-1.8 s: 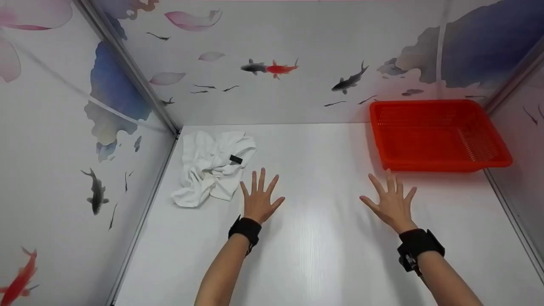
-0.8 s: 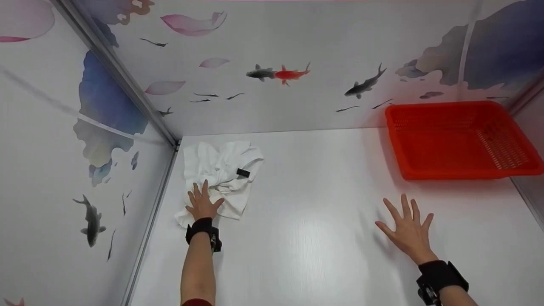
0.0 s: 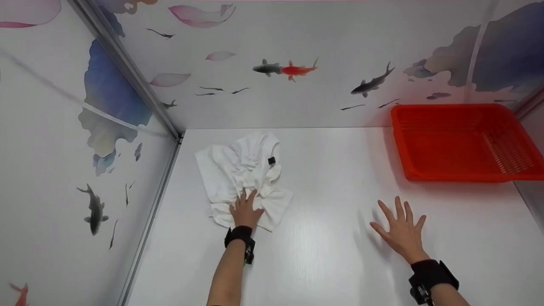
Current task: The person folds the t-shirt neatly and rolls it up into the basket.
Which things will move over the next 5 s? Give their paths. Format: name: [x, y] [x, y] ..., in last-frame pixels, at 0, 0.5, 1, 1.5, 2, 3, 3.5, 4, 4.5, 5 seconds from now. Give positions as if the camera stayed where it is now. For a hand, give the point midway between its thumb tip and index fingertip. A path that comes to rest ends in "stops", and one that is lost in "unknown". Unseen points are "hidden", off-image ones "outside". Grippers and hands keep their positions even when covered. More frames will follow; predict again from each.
white t-shirt: [244, 177] [298, 193] [333, 205] [332, 209] [326, 207] [314, 200] [313, 203] [310, 196] [315, 196] [317, 191]
left hand: [264, 200] [318, 221] [337, 223] [294, 186] [281, 178] [235, 182] [246, 174] [257, 175] [265, 186] [267, 182]

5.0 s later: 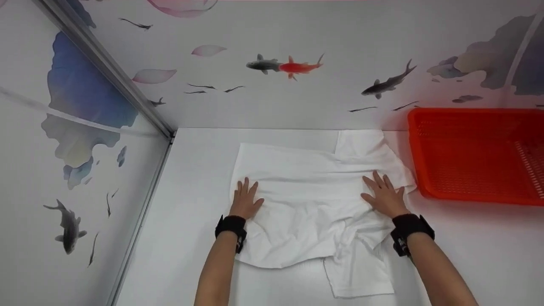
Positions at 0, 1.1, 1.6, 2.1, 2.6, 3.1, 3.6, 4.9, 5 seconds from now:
white t-shirt: [319, 204] [321, 207] [326, 217] [326, 227] [325, 230] [325, 230] [326, 232] [326, 207] [327, 207]
left hand: [263, 192] [239, 245] [242, 251] [230, 260] [226, 271] [226, 284] [224, 280] [235, 223] [236, 223]
right hand: [367, 187] [391, 238] [416, 260] [422, 280] [413, 292] outside [417, 305] [412, 240] [412, 240]

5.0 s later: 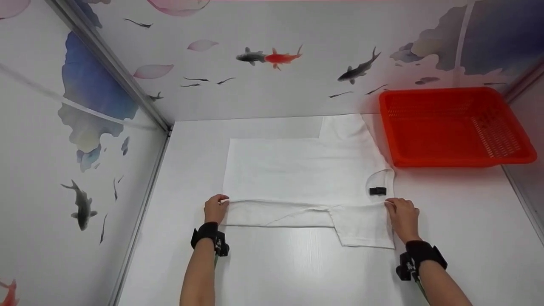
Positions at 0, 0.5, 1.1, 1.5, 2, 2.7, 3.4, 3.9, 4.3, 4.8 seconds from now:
left hand: [233, 200] [234, 199] [276, 203] [333, 230] [351, 242] [352, 225] [339, 180] [336, 179] [336, 179] [308, 185]
right hand: [387, 203] [388, 203] [396, 224] [392, 244] [391, 245] [396, 222] [382, 169] [374, 168] [368, 171] [383, 189]

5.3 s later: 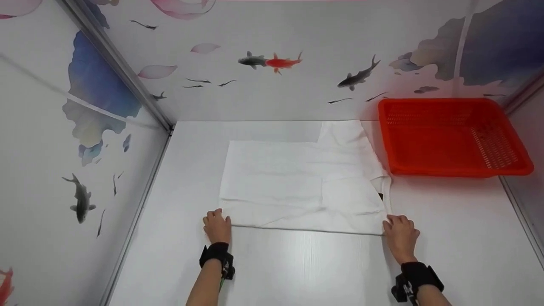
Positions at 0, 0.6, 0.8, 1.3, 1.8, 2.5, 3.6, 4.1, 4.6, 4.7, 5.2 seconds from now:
white t-shirt: [309, 184] [312, 200] [311, 206] [310, 210] [310, 210] [311, 211] [307, 212] [305, 220] stops
left hand: [231, 213] [228, 235] [227, 243] [222, 225] [229, 181] [239, 163] [237, 168] [232, 182] [230, 194] [230, 197] [230, 204]
right hand: [389, 220] [396, 240] [400, 248] [395, 228] [377, 180] [372, 166] [377, 170] [385, 178] [387, 200] [386, 203] [386, 212]

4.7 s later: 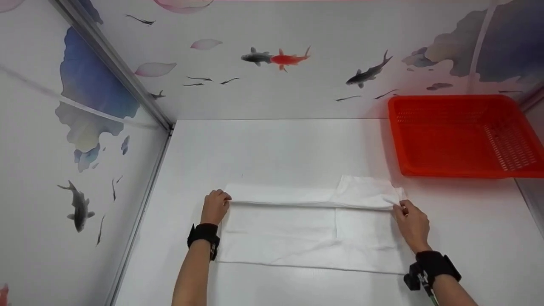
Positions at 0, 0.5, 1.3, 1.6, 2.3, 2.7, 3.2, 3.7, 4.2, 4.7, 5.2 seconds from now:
white t-shirt: [313, 227] [313, 227] [316, 228] [315, 227] [318, 227] [318, 229] [313, 227] [314, 228] [318, 228] [311, 213] [305, 210]
left hand: [234, 201] [235, 208] [330, 190] [343, 188] [352, 192] [351, 216] [343, 239] [337, 234] [284, 212] [265, 217] [274, 234]
right hand: [398, 206] [397, 215] [394, 189] [391, 188] [396, 199] [404, 233] [396, 256] [395, 255] [352, 254] [338, 226] [347, 202]

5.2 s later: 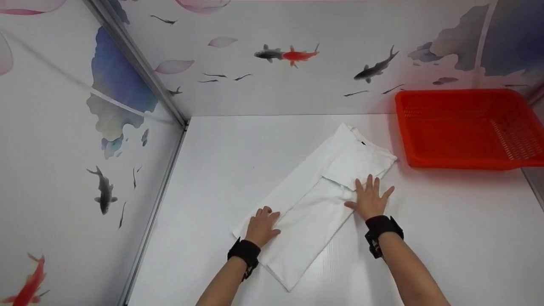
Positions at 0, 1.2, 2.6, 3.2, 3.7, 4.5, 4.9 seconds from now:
white t-shirt: [314, 199] [332, 204] [338, 190] [336, 189] [336, 191] [338, 192] [337, 182]
left hand: [284, 222] [314, 197] [322, 196] [317, 250] [307, 268] [307, 260] [307, 231]
right hand: [355, 193] [342, 239] [365, 220] [377, 260] [382, 270] [385, 264] [384, 234]

